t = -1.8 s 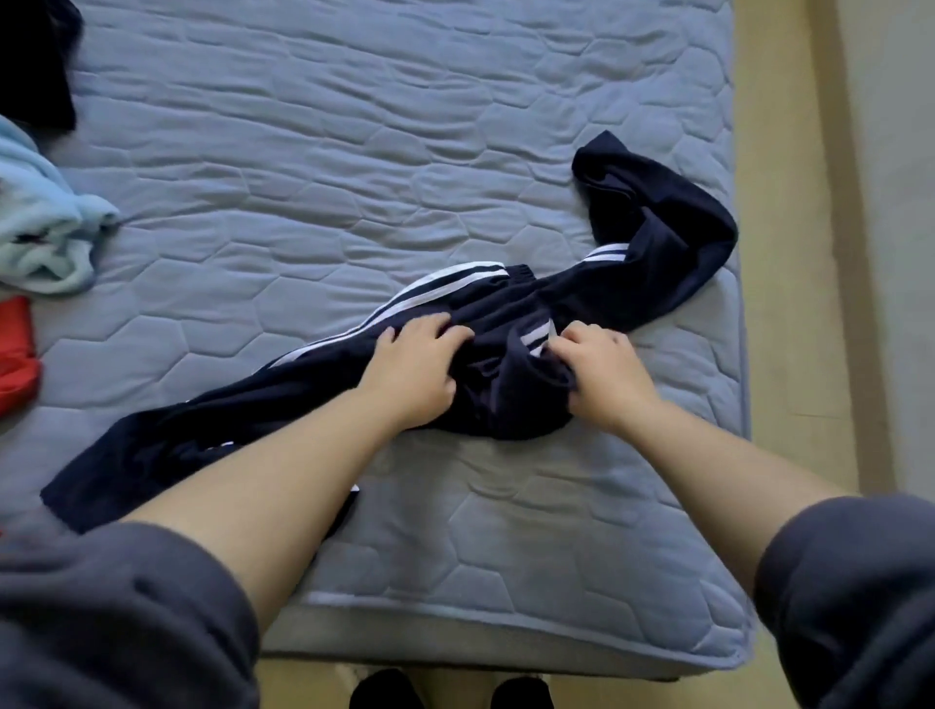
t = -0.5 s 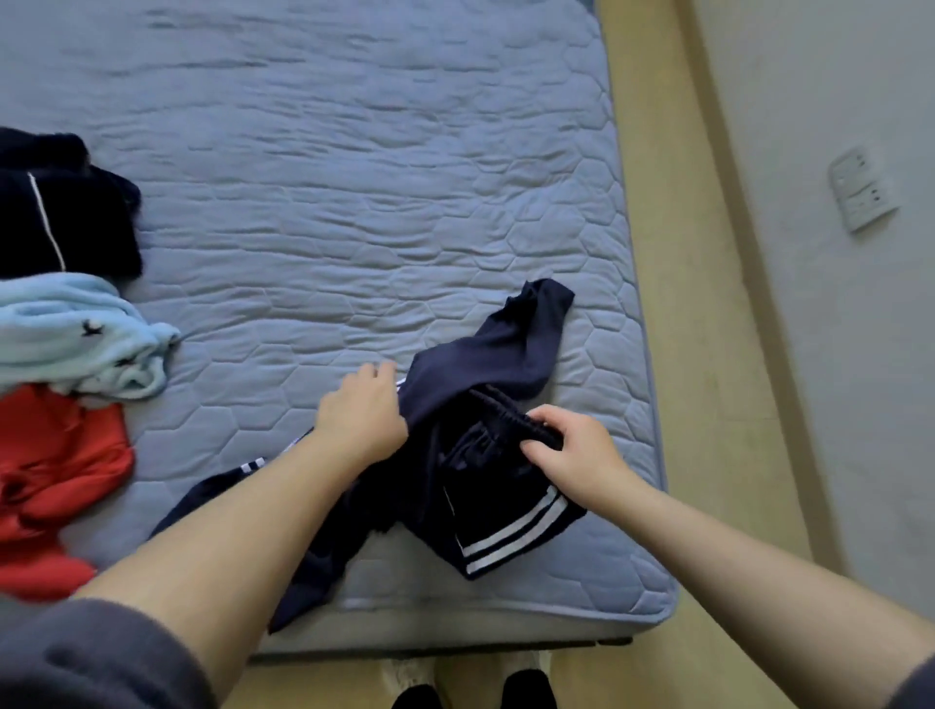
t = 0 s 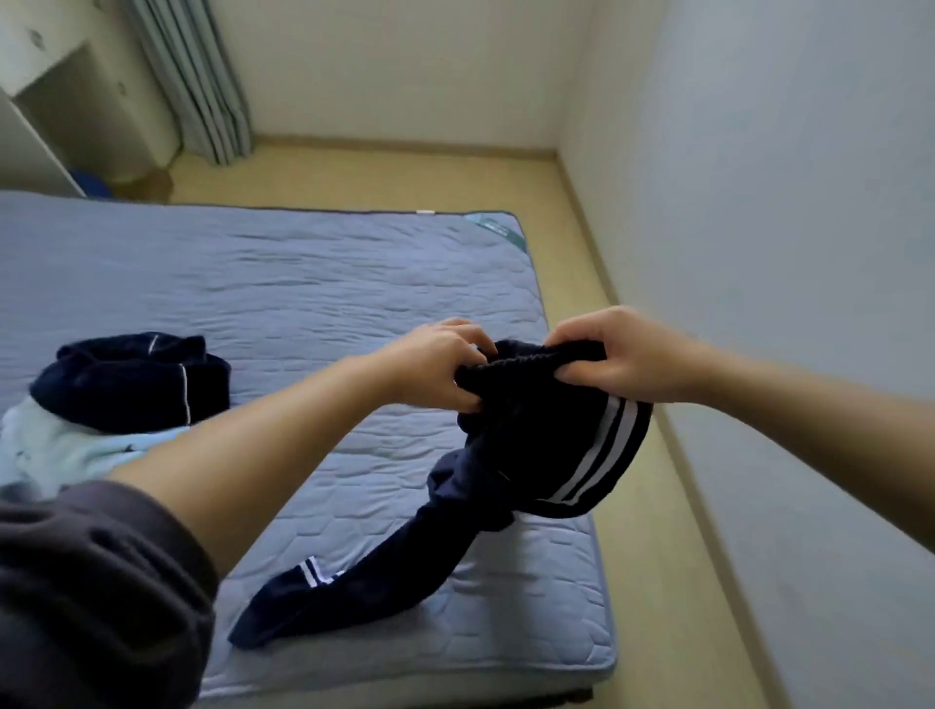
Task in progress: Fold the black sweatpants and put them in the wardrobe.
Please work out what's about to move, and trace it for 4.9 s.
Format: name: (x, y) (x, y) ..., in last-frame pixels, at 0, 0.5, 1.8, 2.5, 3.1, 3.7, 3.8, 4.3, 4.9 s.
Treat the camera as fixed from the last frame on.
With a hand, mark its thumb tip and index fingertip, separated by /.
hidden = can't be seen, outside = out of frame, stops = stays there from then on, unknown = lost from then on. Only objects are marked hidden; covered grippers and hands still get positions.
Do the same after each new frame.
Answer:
black sweatpants with white side stripes: (489, 475) (445, 304) (378, 236) (364, 229) (264, 323) (294, 328) (303, 331) (347, 414) (324, 508)
left hand: (480, 404)/(478, 386) (222, 31)/(201, 20) unknown
right hand: (561, 372)/(544, 372) (662, 9)/outside unknown

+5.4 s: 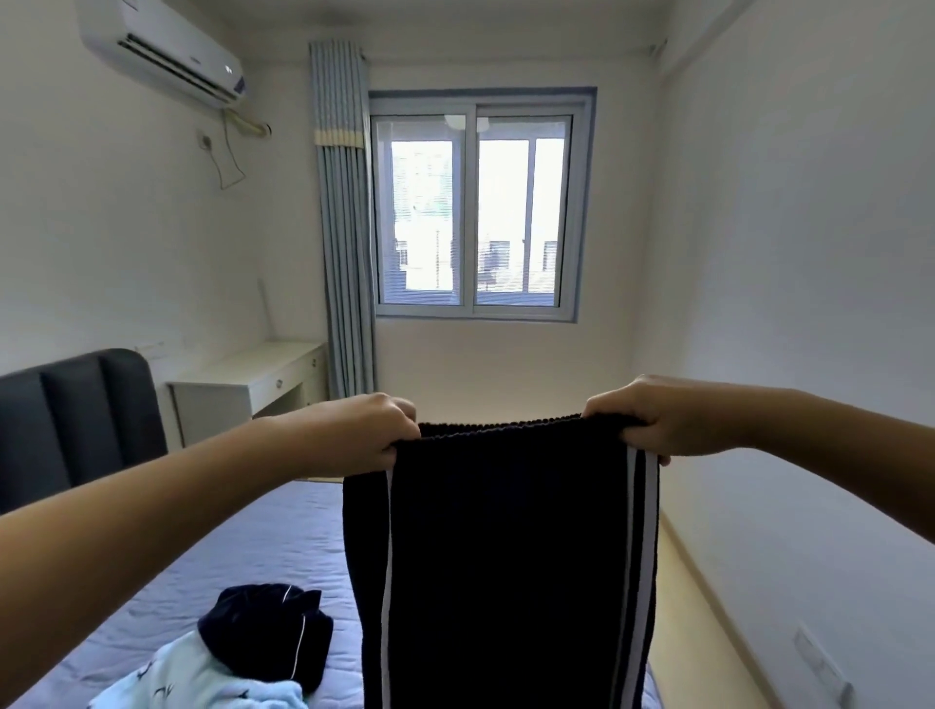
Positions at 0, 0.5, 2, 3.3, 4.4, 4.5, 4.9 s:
black sweatpants with white side stripes: (507, 570) (505, 535) (510, 550) (553, 527) (534, 523) (545, 520) (596, 498)
left hand: (405, 449)/(405, 462) (407, 404)/(387, 396) (503, 383)/(497, 385) (490, 414)/(472, 403) (486, 369)/(501, 330) (495, 361)/(504, 341) (529, 313)/(520, 314)
right hand: (618, 429)/(593, 449) (636, 396)/(657, 386) (524, 385)/(520, 412) (587, 393)/(570, 389) (587, 371)/(581, 382) (589, 362)/(582, 373) (618, 294)/(638, 314)

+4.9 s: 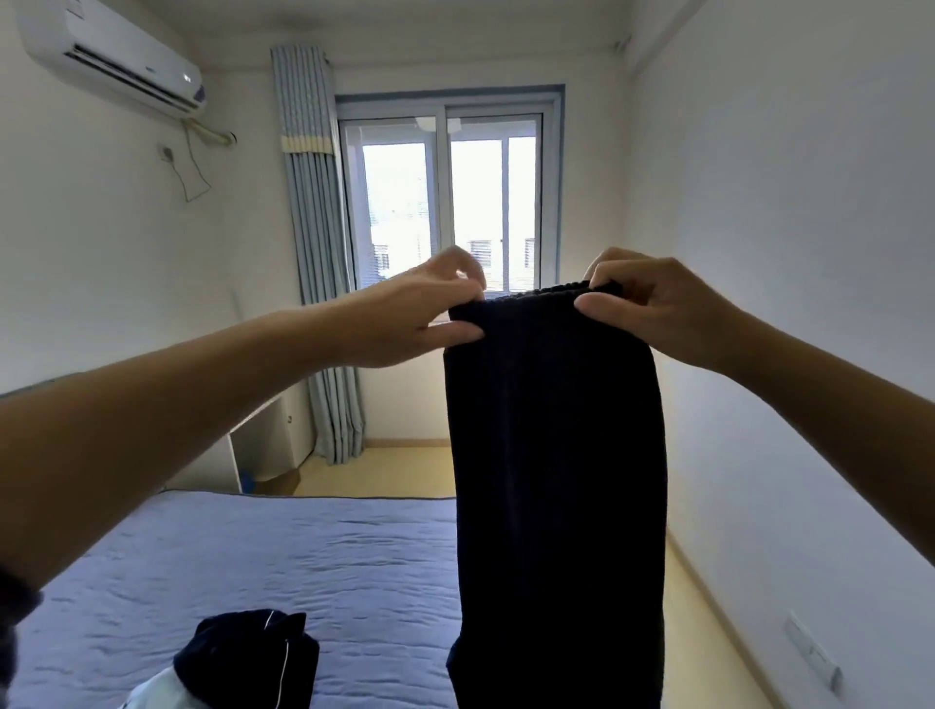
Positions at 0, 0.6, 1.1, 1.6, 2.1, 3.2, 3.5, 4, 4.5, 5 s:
black sweatpants with white side stripes: (560, 526) (495, 495) (444, 482) (432, 510) (446, 506) outside outside outside outside outside
left hand: (480, 329)/(473, 330) (469, 333)/(481, 327) (428, 312)/(427, 308) (389, 356)/(390, 338) (399, 396)/(405, 404) outside outside outside outside outside
right hand: (573, 305)/(595, 325) (534, 349)/(531, 351) (481, 335)/(480, 324) (464, 371)/(466, 368) (465, 403)/(471, 405) outside outside outside outside outside

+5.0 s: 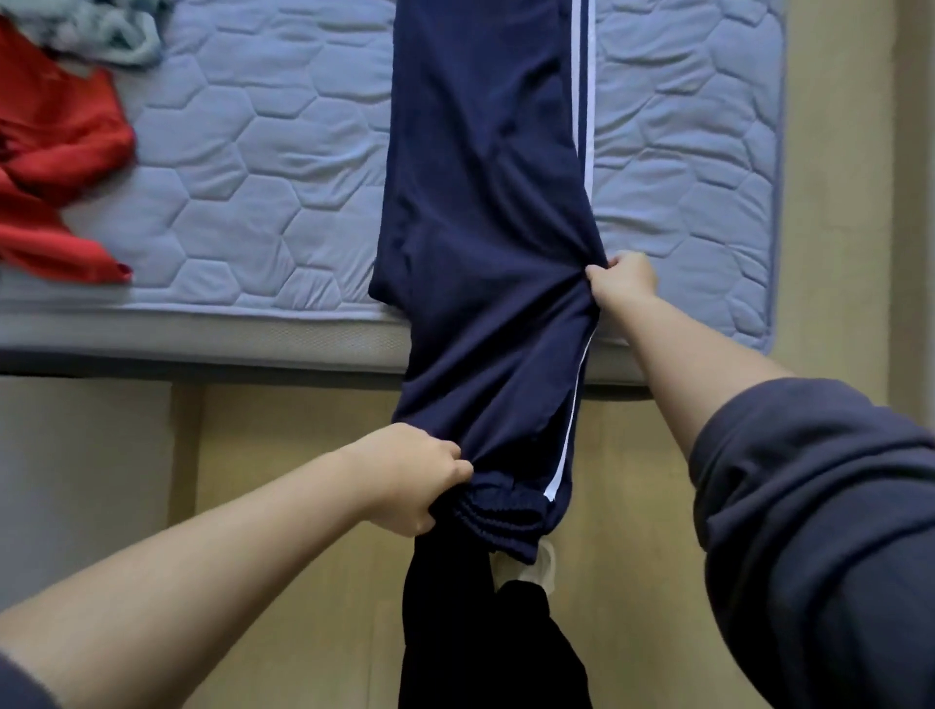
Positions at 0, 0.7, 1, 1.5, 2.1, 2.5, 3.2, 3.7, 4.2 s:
black sweatpants with white side stripes: (489, 249) (493, 248) (509, 234) hidden hidden hidden hidden hidden hidden
left hand: (439, 501)/(460, 475) (447, 549)/(466, 515) (472, 566)/(476, 516) unknown
right hand: (590, 268)/(594, 277) (587, 428)/(587, 428) (590, 557)/(562, 441) unknown

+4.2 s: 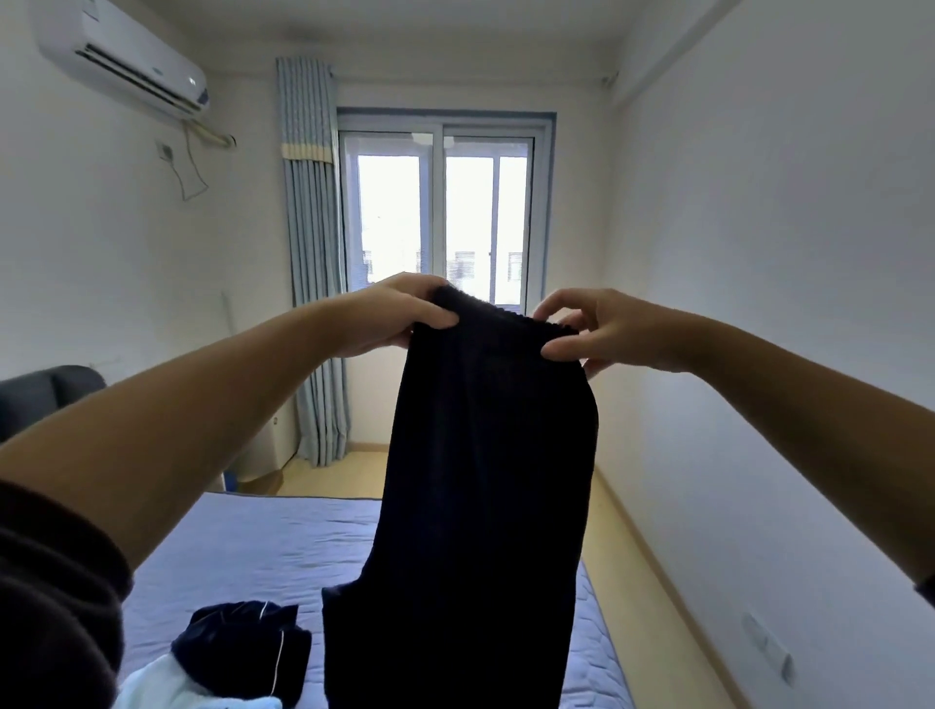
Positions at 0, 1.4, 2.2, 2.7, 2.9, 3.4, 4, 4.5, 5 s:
black sweatpants with white side stripes: (475, 526) (488, 698) (473, 521) (504, 465) (524, 643) outside outside outside outside
left hand: (452, 326)/(467, 319) (451, 642)/(460, 633) (448, 380)/(454, 370) (468, 407)/(471, 395) (478, 612)/(483, 596) outside (488, 699)/(487, 693) outside outside
right hand: (543, 351)/(531, 335) (543, 671)/(541, 663) (524, 380)/(519, 379) (553, 408)/(546, 405) (575, 617)/(569, 608) outside (535, 706)/(535, 695) outside outside

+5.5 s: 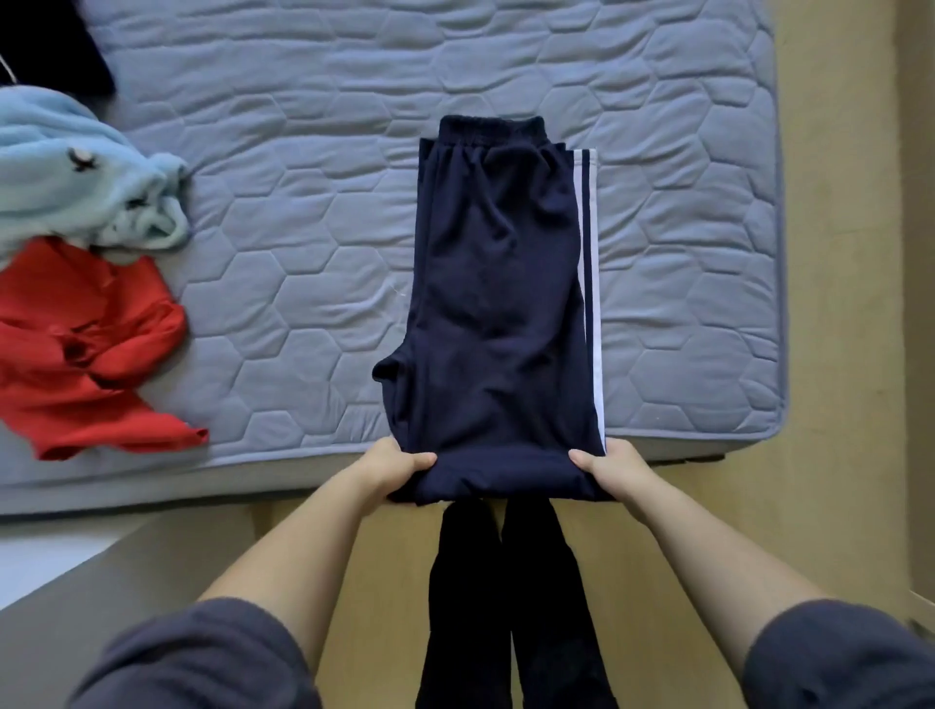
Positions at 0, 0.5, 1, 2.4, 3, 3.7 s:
black sweatpants with white side stripes: (500, 322) (511, 227) (503, 194) hidden hidden hidden
left hand: (432, 457)/(424, 453) (408, 212)/(412, 201) (435, 208)/(382, 208) unknown
right hand: (572, 455)/(573, 450) (623, 223)/(603, 204) (563, 223)/(587, 222) unknown

